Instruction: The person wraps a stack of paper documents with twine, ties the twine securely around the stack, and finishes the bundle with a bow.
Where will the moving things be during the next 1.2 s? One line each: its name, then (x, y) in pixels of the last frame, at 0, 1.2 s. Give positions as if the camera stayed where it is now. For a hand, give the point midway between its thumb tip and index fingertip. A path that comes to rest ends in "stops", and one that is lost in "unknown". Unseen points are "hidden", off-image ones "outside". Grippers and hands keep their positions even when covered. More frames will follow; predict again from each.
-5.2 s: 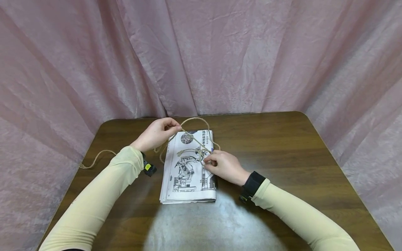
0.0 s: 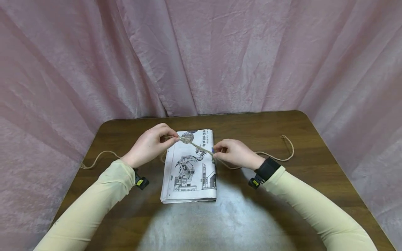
right hand: (213, 152) (221, 142)

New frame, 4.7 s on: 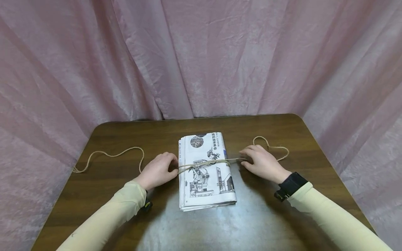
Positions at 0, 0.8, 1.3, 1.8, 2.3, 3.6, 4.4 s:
folded newspaper stack: (205, 170) (205, 170) (205, 170) (205, 170) (205, 170) (205, 170) (211, 165)
left hand: (177, 167) (182, 167) (181, 168) (178, 169) (178, 170) (195, 200) (171, 168)
right hand: (238, 158) (224, 157) (224, 160) (226, 163) (226, 163) (213, 146) (238, 163)

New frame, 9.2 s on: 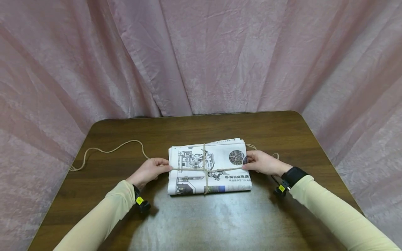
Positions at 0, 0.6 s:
folded newspaper stack: (209, 167) (205, 149)
length of beige twine: (207, 171) (203, 152)
left hand: (171, 166) (165, 152)
right hand: (239, 165) (238, 147)

